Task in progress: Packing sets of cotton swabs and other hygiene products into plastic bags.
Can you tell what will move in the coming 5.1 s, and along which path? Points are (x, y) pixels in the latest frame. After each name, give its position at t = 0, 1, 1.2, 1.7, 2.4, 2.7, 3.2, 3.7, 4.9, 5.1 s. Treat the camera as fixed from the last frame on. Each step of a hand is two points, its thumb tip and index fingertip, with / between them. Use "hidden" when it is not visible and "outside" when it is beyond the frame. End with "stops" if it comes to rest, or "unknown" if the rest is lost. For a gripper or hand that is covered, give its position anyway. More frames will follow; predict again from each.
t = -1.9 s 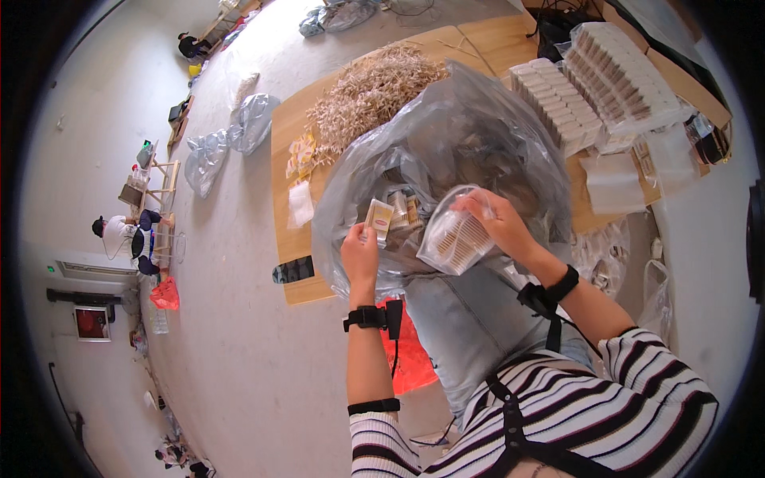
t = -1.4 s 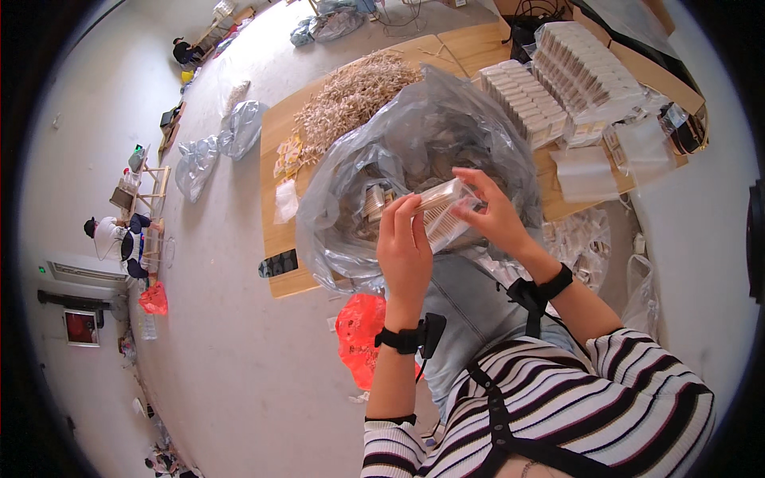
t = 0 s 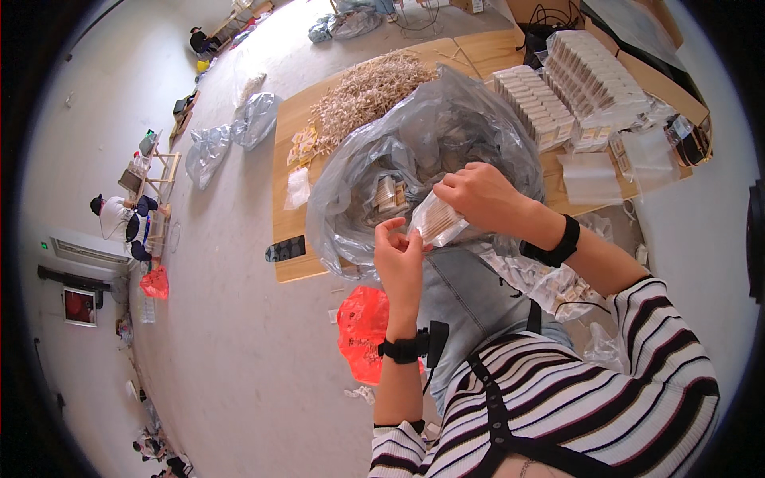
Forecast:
clear zip bag of cotton swab packs: (438, 222) (451, 220) (449, 219) (449, 220) (456, 204) (446, 214) (450, 218) (451, 213) (453, 217) (451, 220)
small cotton swab pack: (438, 215) (437, 225) (437, 227) (439, 233) hidden hidden hidden hidden hidden hidden
small cotton swab pack: (385, 191) (385, 191) (385, 191) (385, 191) (388, 201) (462, 220) (444, 218) (450, 217) (486, 210) (458, 220)
left hand: (414, 229)/(405, 222) (428, 241)/(410, 224) (424, 239)/(406, 224) (385, 210)/(372, 204) (394, 221)/(380, 199) (443, 255)/(408, 226) (420, 226)/(413, 221) (428, 233)/(419, 222) (427, 237)/(392, 224) (435, 244)/(411, 229)
right hand: (458, 206)/(447, 195) (451, 240)/(432, 214) (452, 252)/(430, 215) (452, 250)/(438, 227) (451, 227)/(441, 210) (471, 232)/(463, 207) (455, 226)/(441, 204) (463, 217)/(455, 200) (489, 212)/(498, 195) (456, 218)/(467, 202)

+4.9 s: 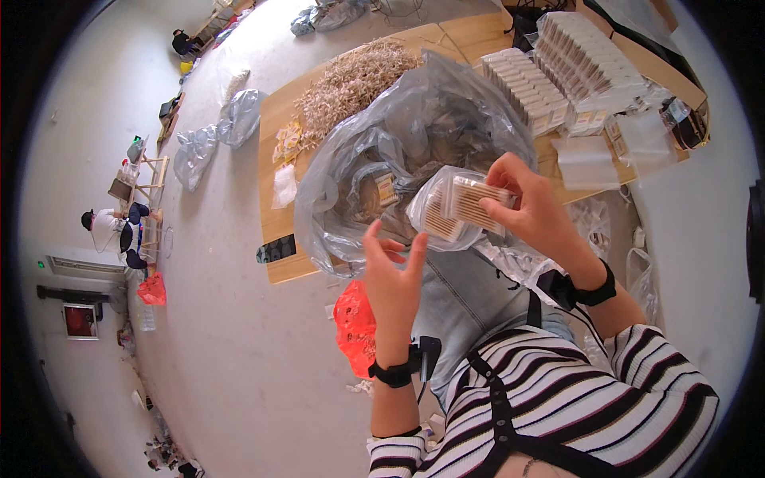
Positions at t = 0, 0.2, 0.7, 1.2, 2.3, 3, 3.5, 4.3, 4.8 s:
clear zip bag of cotton swab packs: (445, 212) (443, 214) (443, 206) (445, 209) (439, 202) (413, 227) (418, 231) (437, 209) (436, 203)
small cotton swab pack: (479, 204) (450, 215) (448, 197) (443, 211) hidden hidden hidden hidden hidden
left hand: (417, 235)/(380, 222) (427, 241)/(401, 226) (420, 234)/(399, 213) (451, 246)/(405, 205) (444, 211)/(430, 204) (361, 242)/(363, 248) (373, 237)/(379, 242) (447, 206)/(423, 205) (422, 218)/(381, 190)
right hand: (482, 206)/(491, 188) (448, 213)/(459, 195) (440, 224)/(439, 207) (454, 219)/(442, 205) (438, 176)/(433, 178) (445, 193)/(441, 184) (447, 189)/(446, 183) (456, 174)/(448, 154) (447, 178)/(438, 172)

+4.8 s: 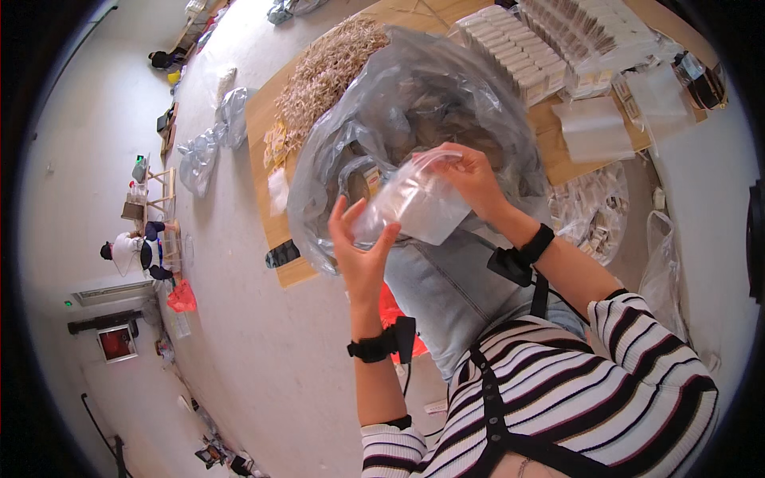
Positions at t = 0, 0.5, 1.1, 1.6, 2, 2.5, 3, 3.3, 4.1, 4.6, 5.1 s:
clear zip bag of cotton swab packs: (416, 203) (406, 202) (417, 207) (417, 201) (430, 200) (413, 299) (396, 367) (394, 370) (398, 365) (411, 364) (415, 362)
left hand: (401, 223)/(356, 198) (414, 223)/(377, 181) (409, 223)/(393, 197) (403, 207)/(398, 199) (426, 203)/(419, 188) (346, 313)/(351, 302) (346, 384)/(350, 365) (339, 387)/(345, 369) (342, 385)/(353, 372) (349, 379)/(358, 366) (358, 376)/(366, 361)
right hand: (425, 173)/(415, 167) (425, 177)/(409, 163) (431, 200)/(420, 179) (432, 186)/(432, 175) (437, 173)/(451, 175) (458, 265)/(442, 202) (435, 360)/(416, 293) (441, 355)/(418, 293) (434, 348)/(425, 293) (439, 349)/(430, 298) (436, 350)/(426, 309)

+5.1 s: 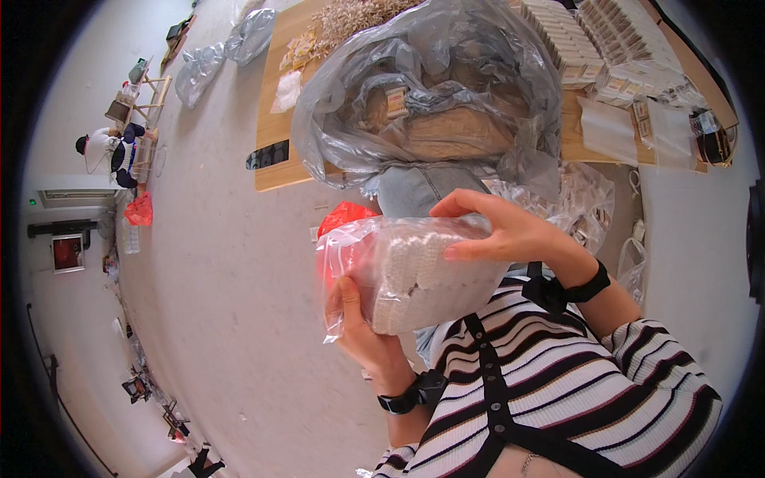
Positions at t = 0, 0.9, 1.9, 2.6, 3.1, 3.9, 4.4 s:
clear zip bag of cotton swab packs: (412, 275) (421, 274) (376, 259) (385, 253) (385, 256) (385, 257) (397, 220)
left hand: (338, 281)/(349, 269) (347, 271)/(356, 258) (305, 288)/(315, 266) (308, 283)/(318, 260) (312, 282)/(322, 260) (321, 275)/(331, 258) (335, 227)/(347, 214)
right hand: (448, 257)/(437, 217) (449, 245)/(439, 200) (439, 269)/(440, 196) (450, 256)/(460, 209) (443, 284)/(435, 278) (436, 287)/(416, 278) (441, 255)/(415, 248)

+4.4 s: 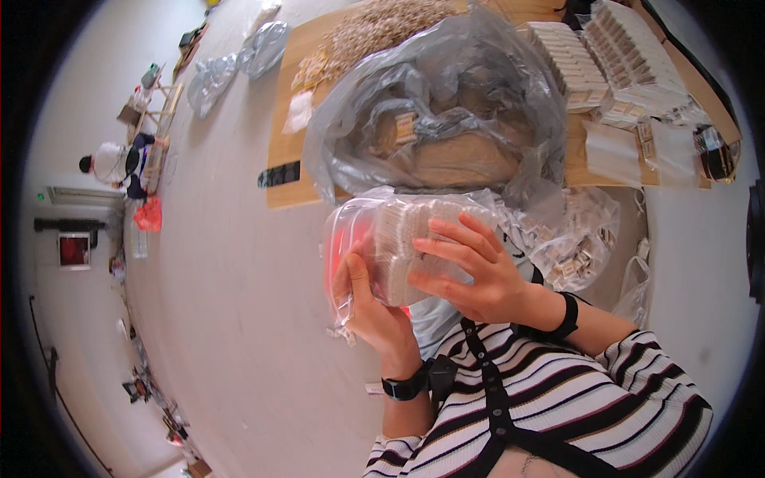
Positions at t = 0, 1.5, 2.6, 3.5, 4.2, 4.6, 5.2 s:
clear zip bag of cotton swab packs: (404, 251) (449, 162) (451, 171) (450, 183) (457, 175) (456, 181) (452, 176)
small cotton swab pack: (405, 128) (422, 59) (444, 170) (458, 194) (460, 182) (461, 187) (456, 182)
left hand: (346, 256)/(357, 242) (438, 201)/(428, 180) (430, 213)/(439, 205) (437, 231)/(438, 225) (436, 224)/(438, 220) (437, 230)/(441, 226) (441, 228)/(446, 223)
right hand: (444, 284)/(421, 279) (431, 74)/(440, 55) (433, 180)/(446, 157) (380, 102)/(391, 96) (417, 104)/(422, 88) (405, 129)/(398, 112) (391, 121)/(401, 119)

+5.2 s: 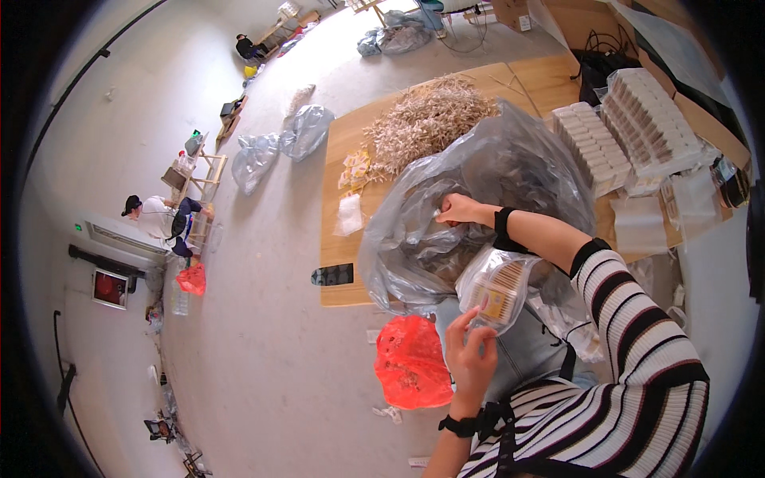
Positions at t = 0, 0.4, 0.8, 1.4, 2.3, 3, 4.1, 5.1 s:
small cotton swab pack: hidden hidden hidden (513, 205) (542, 190) (487, 293) (492, 267) (495, 273)
right hand: (436, 224)/(444, 220) (426, 222)/(433, 219) (441, 230)/(441, 223) (509, 204)/(509, 196) (558, 188)/(557, 175) (501, 288)/(500, 276) (519, 263)/(528, 243) (518, 273)/(517, 255)

